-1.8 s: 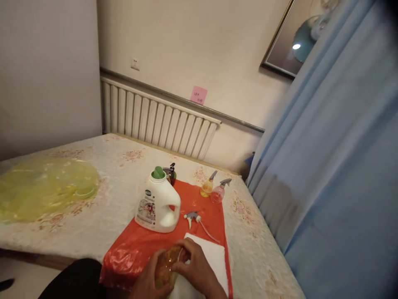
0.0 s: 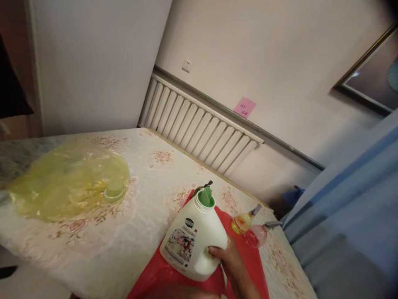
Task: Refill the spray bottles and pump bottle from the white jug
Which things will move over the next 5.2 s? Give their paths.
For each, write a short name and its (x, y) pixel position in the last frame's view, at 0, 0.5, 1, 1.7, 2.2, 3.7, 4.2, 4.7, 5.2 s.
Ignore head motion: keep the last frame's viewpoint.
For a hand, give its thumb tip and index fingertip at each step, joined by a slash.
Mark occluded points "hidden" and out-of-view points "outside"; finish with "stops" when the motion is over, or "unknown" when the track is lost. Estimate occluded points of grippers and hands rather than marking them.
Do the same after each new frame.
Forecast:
white jug with green spout: (194, 238) (202, 204) (259, 230) outside outside outside outside stops
clear orange spray bottle body: hidden outside (209, 285) (208, 271) (207, 270) (201, 272) stops
right hand: (209, 248)/(210, 239) (215, 209)/(219, 208) (275, 229)/(284, 234) outside outside outside outside/(278, 297) outside/(279, 297) outside/(278, 293)

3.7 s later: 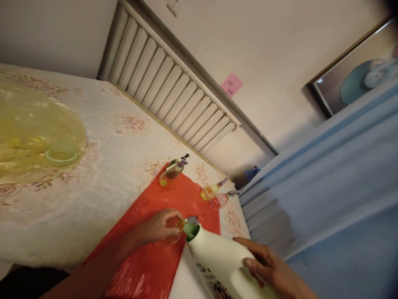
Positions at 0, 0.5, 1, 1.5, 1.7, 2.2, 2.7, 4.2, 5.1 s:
right hand: (243, 259)/(229, 245) (242, 255)/(229, 240) (243, 253)/(230, 240) (242, 251)/(230, 237) stops

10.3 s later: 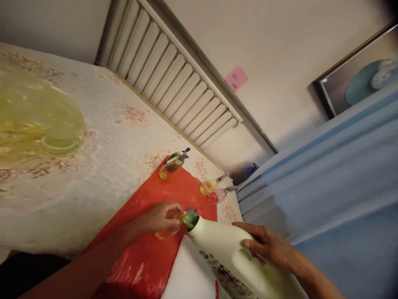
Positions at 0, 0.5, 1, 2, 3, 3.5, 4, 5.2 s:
white jug with green spout: (231, 257) (231, 258) (231, 258) (232, 258) (222, 216) (203, 196) (178, 190) (175, 191)
clear orange spray bottle body: (168, 223) (168, 223) (168, 223) (168, 223) (170, 222) (167, 220) (166, 240) (174, 246)
grey and white trigger spray head with tube: (192, 212) (192, 212) (192, 212) (192, 212) (192, 212) hidden hidden (203, 211)
left hand: (178, 222)/(183, 216) (178, 221)/(183, 215) (179, 222)/(183, 216) (178, 221)/(183, 215) (179, 218)/(182, 215) (177, 216)/(180, 212) (175, 237)/(183, 233) (180, 245)/(188, 240)
right hand: (241, 240)/(229, 227) (240, 240)/(230, 226) (241, 240)/(229, 228) (241, 243)/(228, 230) (237, 223)/(234, 216) (218, 208)/(217, 197) (194, 207)/(195, 198) (205, 214)/(202, 213)

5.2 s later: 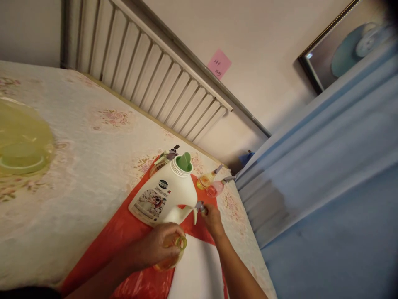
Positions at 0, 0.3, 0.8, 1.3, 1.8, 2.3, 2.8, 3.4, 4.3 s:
grey and white trigger spray head with tube: (200, 208) (233, 206) (230, 213) (194, 242) (192, 247) (188, 245) (186, 241) (186, 238) (186, 237)
left hand: (176, 249)/(185, 241) (177, 249)/(184, 242) (178, 248)/(184, 241) (176, 250)/(183, 242) (175, 253)/(183, 240) (174, 255)/(184, 240) (181, 256)/(183, 240) stops
right hand: (202, 210)/(199, 210) (225, 207)/(223, 204) (217, 215)/(218, 209) (182, 246)/(183, 231) (180, 250)/(180, 238) (182, 249)/(179, 242) (178, 248)/(184, 245) (182, 249)/(182, 236) (177, 252)/(183, 239)

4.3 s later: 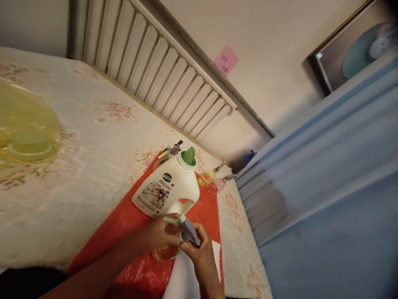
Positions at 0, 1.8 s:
left hand: (182, 245)/(185, 231) (185, 237)/(182, 231)
right hand: (179, 244)/(185, 231) (180, 243)/(188, 251)

